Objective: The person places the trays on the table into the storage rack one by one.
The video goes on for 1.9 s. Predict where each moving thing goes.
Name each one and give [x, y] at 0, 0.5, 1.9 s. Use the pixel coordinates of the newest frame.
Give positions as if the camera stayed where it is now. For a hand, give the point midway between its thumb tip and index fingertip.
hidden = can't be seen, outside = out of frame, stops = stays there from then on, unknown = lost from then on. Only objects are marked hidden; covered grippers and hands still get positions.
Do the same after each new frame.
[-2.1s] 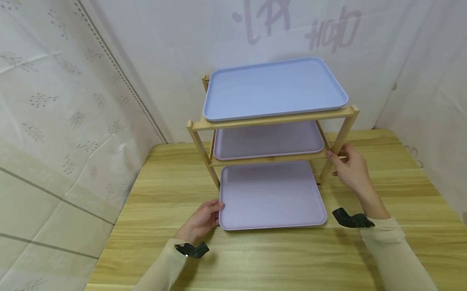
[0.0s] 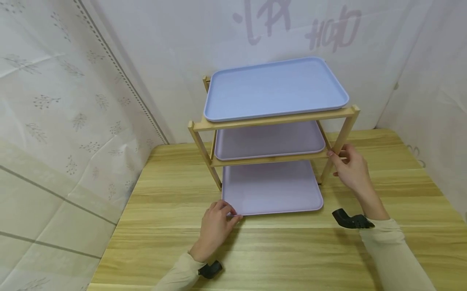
light purple tray: [271, 184] [272, 180] [270, 167]
left hand: [232, 219] [234, 212] [235, 186]

